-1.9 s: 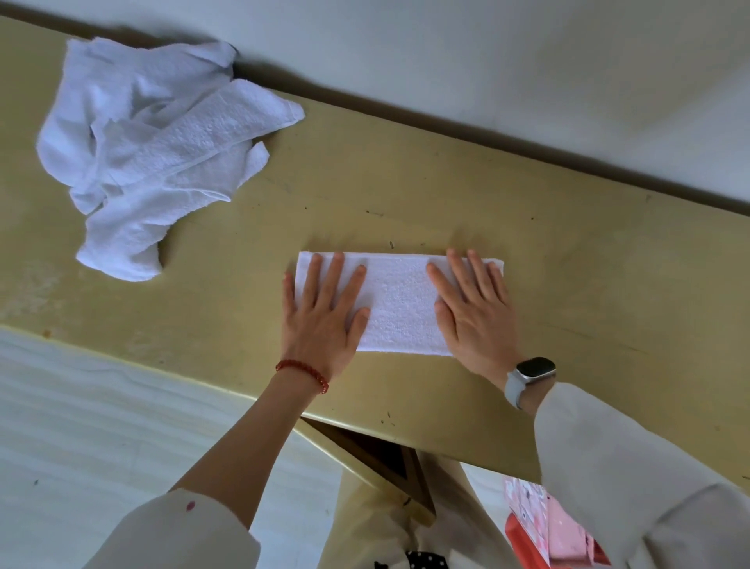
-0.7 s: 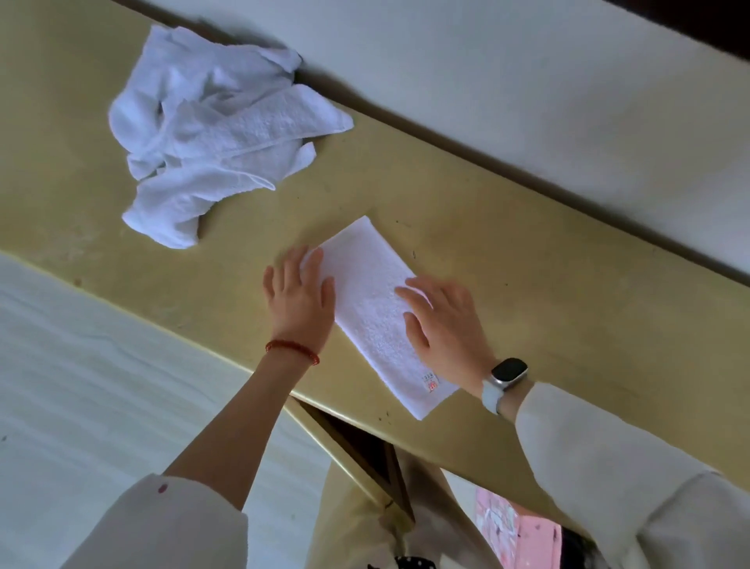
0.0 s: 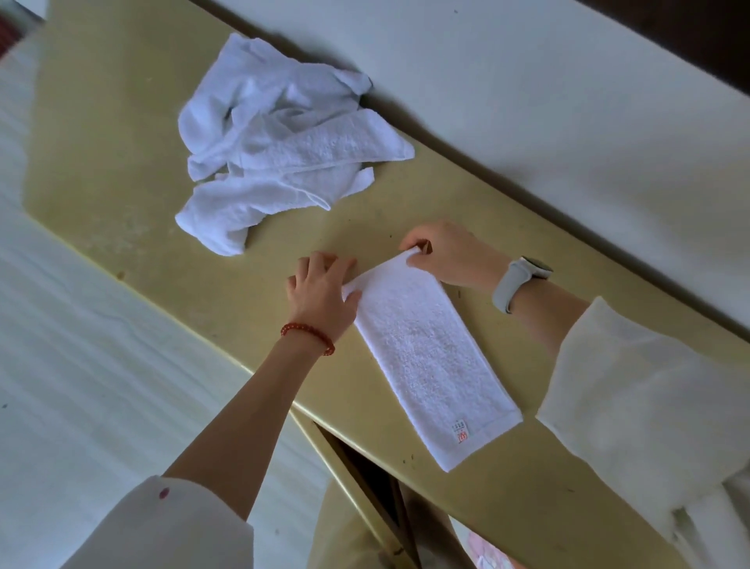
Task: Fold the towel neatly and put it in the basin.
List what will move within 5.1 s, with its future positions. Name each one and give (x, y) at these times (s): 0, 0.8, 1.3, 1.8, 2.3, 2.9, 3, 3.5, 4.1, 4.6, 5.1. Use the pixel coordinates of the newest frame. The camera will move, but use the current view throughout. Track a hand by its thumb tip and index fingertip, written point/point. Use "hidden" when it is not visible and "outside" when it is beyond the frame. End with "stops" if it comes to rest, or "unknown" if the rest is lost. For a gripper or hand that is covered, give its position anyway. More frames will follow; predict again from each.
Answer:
small white towel: (429, 355) (432, 324) (433, 330) (433, 334) (435, 337) (436, 337) (436, 337) (434, 337) (434, 338) (430, 332) (429, 333)
left hand: (355, 289)/(353, 263) (384, 311)/(388, 294) (408, 390)/(412, 380) (407, 394)/(407, 388) (406, 391)/(406, 393) (406, 389)/(406, 392) (409, 388)/(407, 391) (407, 389)/(408, 390) (407, 390)/(406, 392) (362, 324)/(367, 309) (377, 301)/(383, 293)
right hand: (411, 253)/(401, 254) (472, 281)/(458, 276) (490, 359)/(478, 348) (490, 363)/(485, 356) (491, 371)/(485, 366) (491, 372)/(485, 372) (490, 371)/(485, 372) (490, 368)/(486, 364) (489, 370)/(488, 370) (424, 366)/(426, 326) (423, 363)/(423, 323)

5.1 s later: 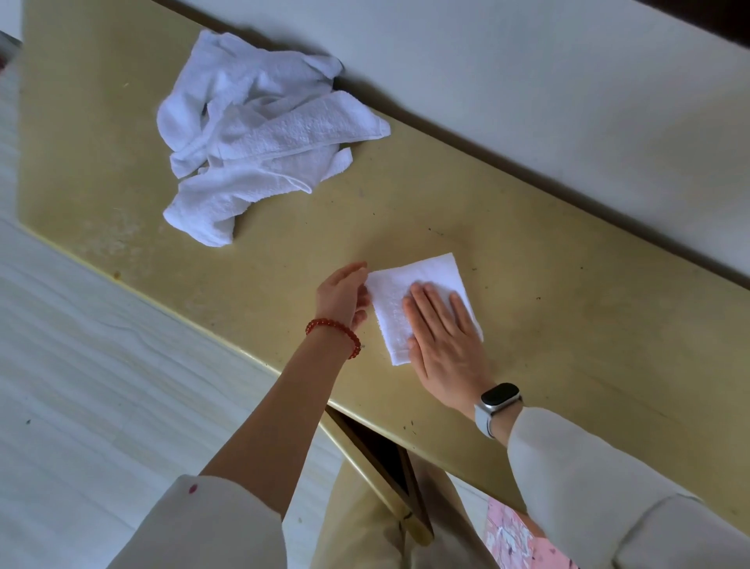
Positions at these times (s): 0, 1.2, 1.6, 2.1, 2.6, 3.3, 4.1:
small white towel: (418, 303) (411, 307) (424, 300) (437, 313) (446, 320) (400, 318) outside
left hand: (365, 275)/(370, 268) (400, 331)/(384, 288) (391, 319)/(395, 299) (448, 357)/(453, 341) (409, 307)/(396, 288) (327, 262)/(379, 264) outside
right hand: (415, 332)/(412, 294) (427, 305)/(428, 267) (435, 365)/(421, 337) (488, 301)/(462, 280) (470, 316)/(476, 326) (425, 291)/(411, 276) outside

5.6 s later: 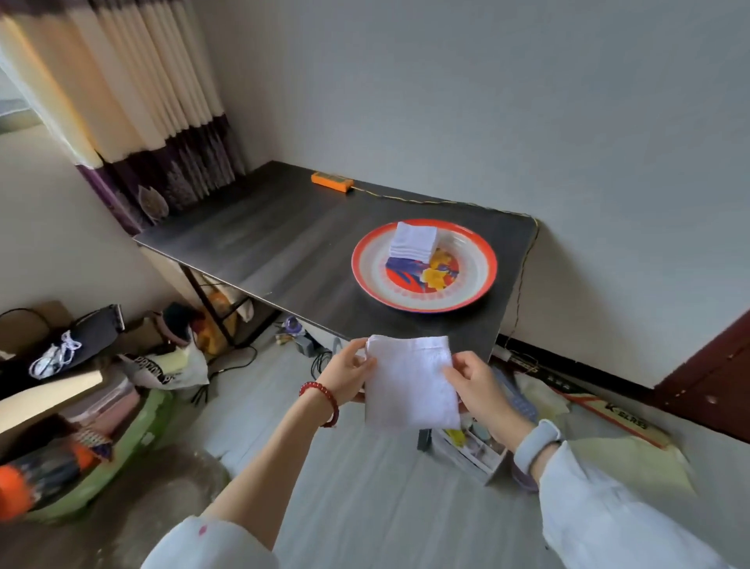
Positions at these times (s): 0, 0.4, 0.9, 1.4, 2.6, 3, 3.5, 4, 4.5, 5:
small white towel: (410, 381) (409, 288) (411, 276) (411, 276) hidden hidden hidden hidden hidden hidden
left hand: (373, 355)/(377, 343) (387, 270)/(388, 267) (394, 265)/(395, 264) (404, 287)/(406, 266) unknown
right hand: (441, 365)/(442, 369) (431, 276)/(430, 277) (432, 272)/(431, 275) (417, 287)/(426, 266) unknown

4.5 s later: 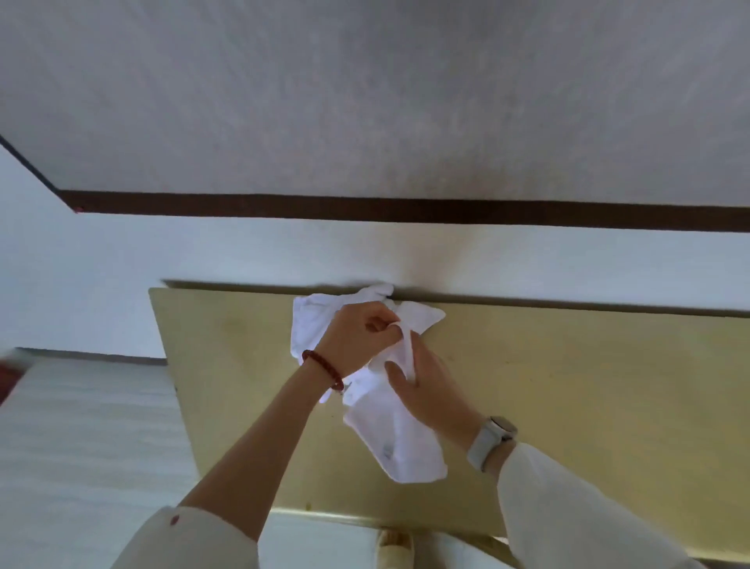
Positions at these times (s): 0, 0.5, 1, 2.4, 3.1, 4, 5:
small white towel: (393, 417) (447, 252) (538, 423) (543, 447) (544, 448) (543, 448) (550, 444)
left hand: (396, 327)/(401, 330) (395, 188)/(409, 190) (521, 502)/(517, 495) (474, 416)/(474, 414) (526, 414)/(523, 413) (522, 406)/(524, 409) (535, 436)/(531, 416)
right hand: (386, 359)/(386, 327) (521, 220)/(512, 220) (642, 443)/(639, 441) (606, 393)/(604, 400) (567, 409)/(561, 408) (559, 398)/(556, 400) (582, 441)/(559, 415)

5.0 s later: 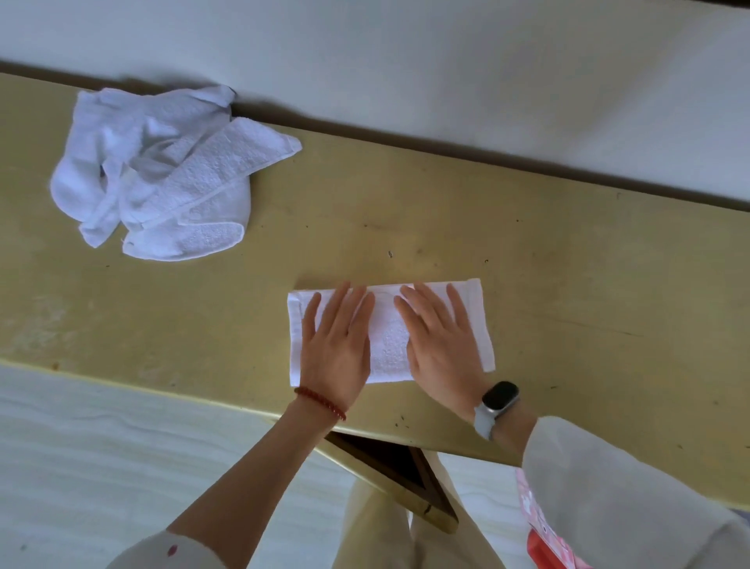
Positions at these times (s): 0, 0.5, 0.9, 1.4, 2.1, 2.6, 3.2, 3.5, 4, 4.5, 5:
small white towel: (390, 332) (387, 330) (369, 329) (371, 332) (369, 323) (356, 308) (363, 316) (363, 317) (357, 325) (359, 323) (372, 316)
left hand: (353, 323)/(364, 298) (337, 342)/(330, 304) (296, 297)/(285, 261) (282, 312)/(268, 297) (274, 294)/(264, 287) (326, 346)/(321, 326) (364, 377)/(359, 367) (365, 377)/(360, 373) (338, 343)/(322, 314) (343, 337)/(306, 311) (350, 356)/(341, 356)
right hand: (420, 335)/(404, 301) (444, 322)/(439, 288) (435, 350)/(439, 347) (326, 247)/(311, 232) (326, 231)/(309, 234) (401, 274)/(386, 278) (435, 314)/(421, 320) (435, 318)/(423, 322) (369, 312)/(350, 298) (370, 303)/(352, 273) (414, 318)/(380, 311)

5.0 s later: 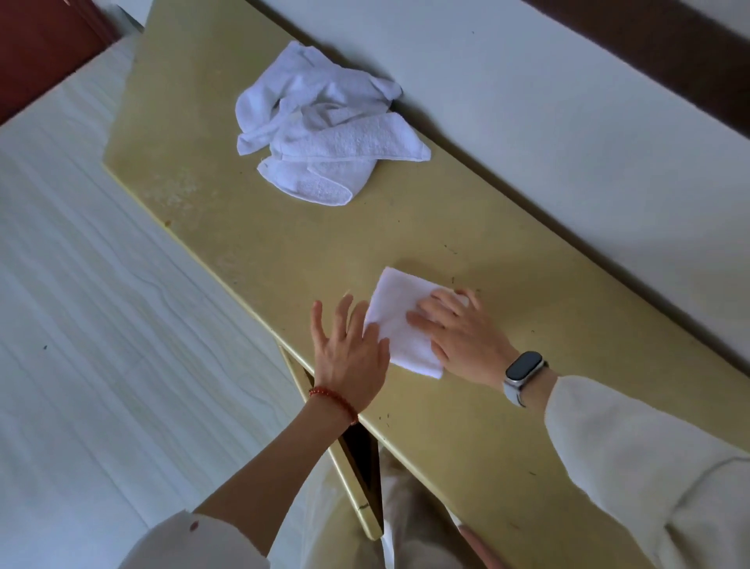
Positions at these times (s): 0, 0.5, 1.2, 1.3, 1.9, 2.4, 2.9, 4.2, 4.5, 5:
small white towel: (410, 320) (429, 304) (367, 296) (340, 292) outside outside outside outside outside outside
left hand: (375, 340)/(368, 337) (393, 300)/(379, 287) (274, 251)/(351, 255) (237, 248)/(320, 255) outside outside unknown
right hand: (443, 343)/(419, 321) (473, 313)/(473, 304) (392, 258)/(389, 250) (371, 249)/(356, 230) outside outside outside outside outside outside

